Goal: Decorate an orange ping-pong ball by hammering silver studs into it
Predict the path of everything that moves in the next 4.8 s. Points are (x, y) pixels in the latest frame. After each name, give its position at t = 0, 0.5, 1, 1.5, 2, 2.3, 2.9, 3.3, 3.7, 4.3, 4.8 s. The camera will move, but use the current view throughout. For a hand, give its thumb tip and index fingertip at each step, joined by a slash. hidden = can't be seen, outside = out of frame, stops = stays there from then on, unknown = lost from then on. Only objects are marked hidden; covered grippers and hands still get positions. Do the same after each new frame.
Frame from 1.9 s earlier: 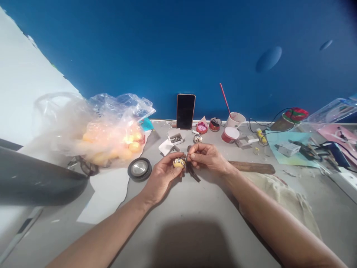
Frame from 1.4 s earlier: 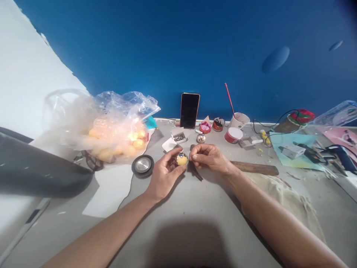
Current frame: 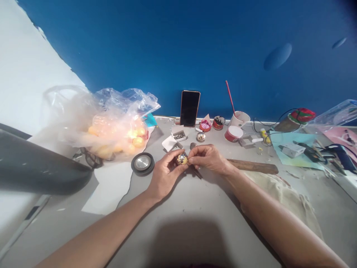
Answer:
left hand: (188, 163)/(185, 151) (188, 164)/(185, 153) (186, 162)/(183, 153) (185, 161)/(181, 152) (185, 162)/(182, 152) (184, 161)/(183, 152) (188, 163)/(182, 148) (187, 163)/(184, 150) (182, 159)/(184, 151) (186, 163)/(185, 150) (186, 163)/(184, 151)

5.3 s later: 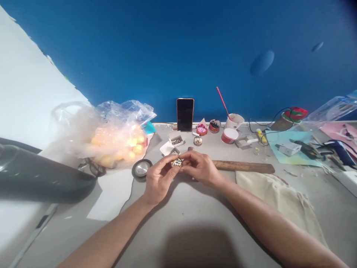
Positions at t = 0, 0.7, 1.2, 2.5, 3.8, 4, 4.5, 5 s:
orange ping-pong ball with silver studs: (176, 163) (175, 164) (174, 164) (180, 167) (181, 168) (179, 167) (180, 169) (182, 170)
left hand: (178, 166)/(178, 158) (178, 164)/(180, 157) (181, 167)/(180, 157) (185, 172)/(183, 157) (188, 176)/(188, 162) (188, 176)/(187, 162) (189, 175)/(187, 159) (190, 178)/(188, 164)
right hand: (177, 169)/(178, 160) (178, 169)/(178, 162) (180, 167)/(180, 162) (206, 163)/(207, 161) (209, 170)/(215, 172) (210, 172)/(209, 167) (209, 169)/(217, 171) (209, 168)/(213, 167)

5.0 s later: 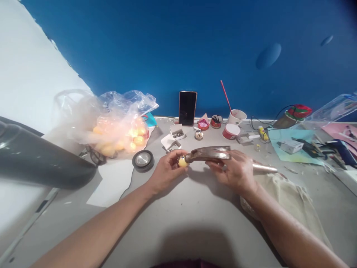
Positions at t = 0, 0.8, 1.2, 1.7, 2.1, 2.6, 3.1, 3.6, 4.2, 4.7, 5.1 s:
orange ping-pong ball with silver studs: (182, 162) (179, 162) (181, 160) (185, 169) stops
small white cardboard stud box: (170, 144) (170, 144) (170, 144) (170, 144) (170, 145) (170, 154) (178, 127) (177, 130) (196, 108) (216, 127) (216, 127)
left hand: (190, 170)/(189, 156) (184, 167)/(185, 158) (188, 164)/(185, 156) (193, 177)/(192, 171) (192, 176)/(190, 169) (191, 175)/(190, 169) (191, 176)/(191, 169) (191, 176)/(191, 169) (191, 176)/(191, 169) (191, 176)/(191, 169) (191, 174)/(191, 166)
right hand: (210, 160)/(213, 159) (209, 163)/(208, 158) (210, 157)/(208, 155) (194, 151)/(193, 154) (171, 137)/(175, 135) (175, 154)/(177, 150) (181, 131)/(185, 131) (189, 132)/(183, 133) (198, 109)/(202, 115) (221, 118)/(220, 118) (181, 131)/(182, 132)

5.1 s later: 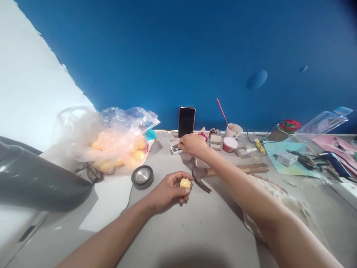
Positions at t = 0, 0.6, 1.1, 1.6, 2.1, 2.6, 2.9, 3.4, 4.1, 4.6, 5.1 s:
orange ping-pong ball with silver studs: (186, 184) (184, 182) (172, 172) (171, 175) (172, 175) (178, 169) (179, 167) (180, 167) stops
small silver stud: hidden hidden (184, 168) (183, 177) (184, 174) (189, 166) (189, 166) (189, 166) (186, 167) (187, 168) hidden
left hand: (193, 191)/(192, 181) (192, 189)/(191, 179) (183, 171)/(182, 169) (184, 175)/(181, 175) (183, 171)/(183, 176) (176, 164)/(181, 161) (179, 167)/(181, 159) (179, 168)/(181, 160) (184, 171)/(182, 164) (185, 172)/(183, 165) (186, 174)/(182, 166)
right hand: (181, 145)/(182, 145) (181, 145)/(179, 145) (186, 169)/(186, 174) (187, 175)/(186, 177) (186, 173)/(184, 175) (189, 165)/(190, 164) (190, 165)/(192, 166) (190, 166)/(191, 167) (186, 169)/(188, 170) stops

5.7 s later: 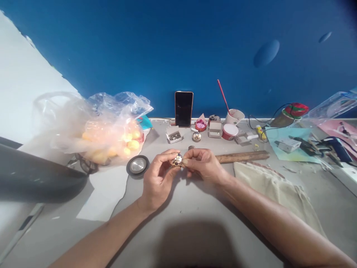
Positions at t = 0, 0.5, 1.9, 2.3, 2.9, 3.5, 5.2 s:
claw hammer with wooden handle: (225, 159) (225, 159) (216, 154) (219, 156) (219, 157) (218, 157) (222, 150)
left hand: (181, 166)/(175, 158) (179, 160)/(181, 155) (182, 167)/(179, 159) (184, 169)/(181, 162) (185, 170)/(182, 162) (185, 171)/(182, 162) (186, 175)/(183, 163)
right hand: (180, 161)/(184, 163) (188, 152)/(191, 157) (190, 156)/(187, 152) (189, 158)/(186, 153) (191, 157)/(188, 153) (190, 161)/(186, 157) (195, 155)/(191, 151)

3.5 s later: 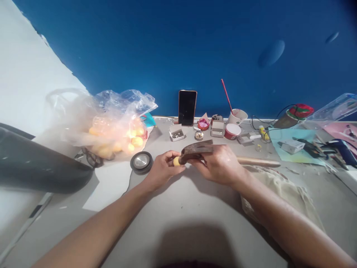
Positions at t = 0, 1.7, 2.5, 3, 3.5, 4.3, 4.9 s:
orange ping-pong ball with silver studs: (176, 162) (179, 162) (178, 162) (177, 159) (173, 154) (176, 157) (176, 157)
claw hammer with wooden handle: (220, 154) (225, 146) (222, 152) (222, 150) (227, 155) (220, 160) (220, 160)
left hand: (187, 167)/(185, 159) (188, 171)/(185, 160) (188, 171)/(187, 160) (185, 168)/(184, 154) (181, 157)/(180, 150) (184, 161)/(182, 155) (184, 161)/(182, 155)
right hand: (192, 157)/(189, 154) (198, 151)/(194, 148) (195, 157)/(190, 152) (196, 155)/(190, 151) (200, 160)/(195, 157) (181, 130)/(179, 129) (180, 128)/(180, 129)

